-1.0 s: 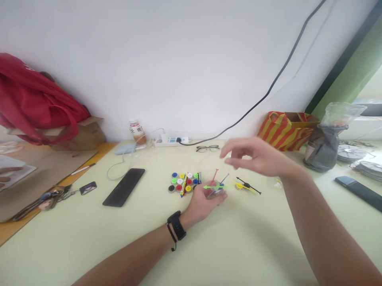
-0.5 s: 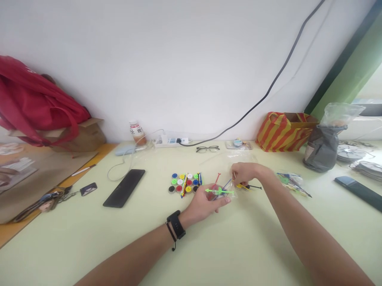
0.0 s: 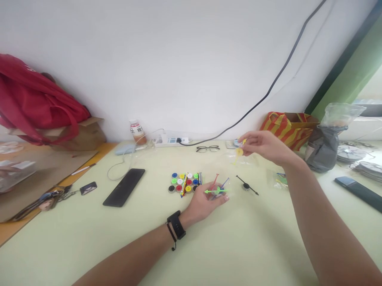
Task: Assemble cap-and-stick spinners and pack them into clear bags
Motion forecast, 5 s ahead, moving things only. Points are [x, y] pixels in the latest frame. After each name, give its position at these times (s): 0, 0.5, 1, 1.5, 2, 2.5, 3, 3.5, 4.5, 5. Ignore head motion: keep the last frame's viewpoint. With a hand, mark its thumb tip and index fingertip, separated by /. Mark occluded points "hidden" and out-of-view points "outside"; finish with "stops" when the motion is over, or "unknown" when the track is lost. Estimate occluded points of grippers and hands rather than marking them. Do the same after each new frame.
clear bag of spinners: [217, 191] [217, 191] [219, 193] [221, 197] [219, 195] [220, 195] [227, 170] [222, 171] [220, 169] [217, 170]
yellow spinner: [240, 151] [224, 159] [222, 184] [219, 190] [217, 187] [218, 188] hidden hidden hidden hidden
black spinner: [247, 186] [247, 186] [247, 186] [247, 186] [240, 159] [232, 159] [239, 149] [234, 151] [225, 155] [220, 162]
left hand: [231, 198]/[225, 191] [230, 198]/[225, 186] [231, 200]/[228, 191] [233, 204]/[230, 192] [229, 195]/[223, 184] [218, 180]/[214, 165] [230, 162]/[232, 166] [228, 158]/[230, 164] [221, 163]/[222, 166] [219, 160]/[220, 164]
right hand: [239, 149]/[238, 147] [228, 152]/[227, 154] [226, 169]/[228, 169] [236, 171]/[236, 168] [238, 157]/[237, 156] [235, 152]/[233, 152] [241, 144]/[239, 146] [240, 148]/[236, 149] [230, 149]/[227, 150] [226, 154]/[221, 154]

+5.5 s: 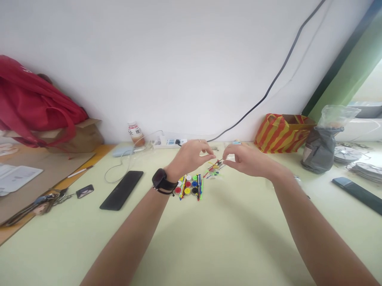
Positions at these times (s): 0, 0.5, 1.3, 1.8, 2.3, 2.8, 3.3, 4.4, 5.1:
clear bag of spinners: [215, 168] [221, 164] [219, 167] [212, 171] [214, 167] [209, 168] [206, 170] [208, 158] [211, 204]
black spinner: [219, 163] [225, 157] [221, 161] [218, 167] [221, 160] [214, 163] [210, 166] [211, 155] [214, 202]
left hand: [216, 156]/[215, 159] [217, 150]/[215, 152] [217, 156]/[218, 150] [220, 164]/[219, 169] [220, 160]/[219, 164] [216, 156]/[217, 160] [213, 158]/[212, 162] [212, 145]/[209, 124] [207, 187]/[203, 180]
right hand: [225, 159]/[226, 163] [228, 151]/[229, 157] [226, 154]/[227, 160] [225, 171]/[225, 169] [226, 159]/[227, 167] [220, 165]/[219, 167] [221, 171]/[219, 169] [226, 146]/[229, 123] [218, 195]/[216, 185]

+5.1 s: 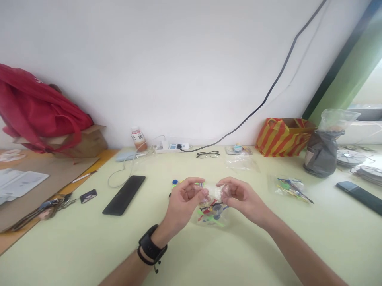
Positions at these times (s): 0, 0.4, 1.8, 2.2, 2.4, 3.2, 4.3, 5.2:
clear bag of spinners: [213, 208] [213, 220] [211, 218] [209, 216] stops
black spinner: [217, 207] [216, 210] [213, 208] [212, 206] [212, 206] [211, 201] [213, 204] [211, 202]
left hand: [210, 191]/[205, 184] [209, 193]/[205, 184] [204, 190]/[203, 189] [202, 189]/[203, 189] [203, 191]/[203, 186] [202, 191]/[202, 189] stops
right hand: [221, 199]/[218, 189] [223, 196]/[222, 195] [221, 190]/[221, 189] [223, 191]/[220, 192] [220, 193]/[218, 188] [222, 191]/[220, 192] [224, 192]/[221, 190] [221, 194]/[218, 192]

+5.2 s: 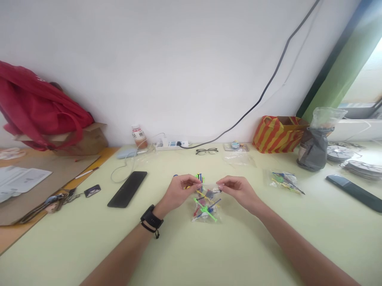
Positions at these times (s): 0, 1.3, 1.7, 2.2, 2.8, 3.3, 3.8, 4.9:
clear bag of spinners: [207, 205] [210, 206] [207, 202] [211, 214] [216, 219] [287, 193] [285, 202] [285, 188]
black spinner: [209, 194] [213, 195] [212, 195] [215, 205] [219, 209] hidden hidden hidden
left hand: [202, 186]/[202, 185] [205, 189]/[204, 189] [205, 189]/[205, 188] [211, 195]/[211, 197] [210, 200]/[206, 204] [199, 177]/[202, 194] [199, 178]/[202, 195] [191, 188]/[194, 187]
right hand: [219, 187]/[216, 185] [219, 188]/[217, 188] [219, 188]/[216, 187] [213, 197]/[212, 199] [219, 198]/[222, 207] [289, 205]/[286, 207] [275, 203]/[280, 183] [209, 193]/[210, 194]

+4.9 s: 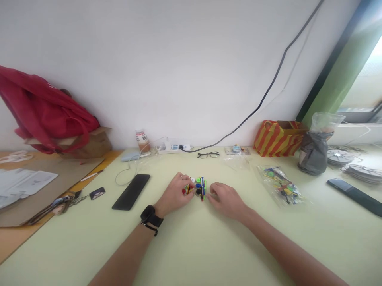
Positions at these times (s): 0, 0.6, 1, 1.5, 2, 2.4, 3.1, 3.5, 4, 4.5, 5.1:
black stick: [202, 191] [203, 192] [205, 186] [209, 179] [213, 169] [217, 178] [209, 191] [213, 197] [214, 197] [214, 196] [212, 199]
black cap: [199, 192] [199, 192] [199, 192] [199, 192] [201, 192] [203, 186] [209, 192] [211, 195] [211, 197] [213, 195] [212, 198]
left hand: [193, 191]/[197, 190] [194, 194]/[200, 192] [195, 194]/[201, 193] [197, 190]/[201, 188] [202, 194]/[205, 192] [205, 190]/[204, 187] [213, 197]/[213, 189] [215, 199]/[216, 193] [215, 202]/[219, 193] [217, 204]/[214, 199] [215, 203]/[212, 201]
right hand: [211, 196]/[212, 197] [203, 202]/[207, 200] [208, 197]/[210, 200] [216, 189]/[217, 193] [221, 177]/[223, 180] [226, 183]/[227, 189] [219, 191]/[220, 195] [221, 192]/[220, 196] [221, 192]/[219, 195] [221, 189]/[217, 185] [220, 193]/[217, 191]

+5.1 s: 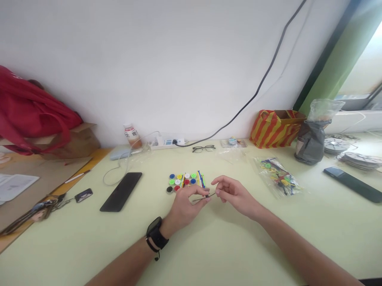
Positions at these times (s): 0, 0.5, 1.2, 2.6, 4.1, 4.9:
black stick: [207, 196] [212, 197] [208, 189] [210, 191] [222, 185] [229, 173]
black cap: [207, 195] [211, 194] [206, 188] [208, 190] [223, 188] [227, 175]
left hand: [210, 199]/[208, 197] [211, 196]/[211, 191] [205, 189]/[205, 184] [208, 194]/[205, 190] [196, 190]/[199, 191] [199, 194]/[199, 200]
right hand: [215, 189]/[213, 186] [217, 185]/[215, 180] [216, 187]/[227, 204] [213, 190]/[220, 200] [225, 185]/[225, 190] [231, 174]/[231, 172]

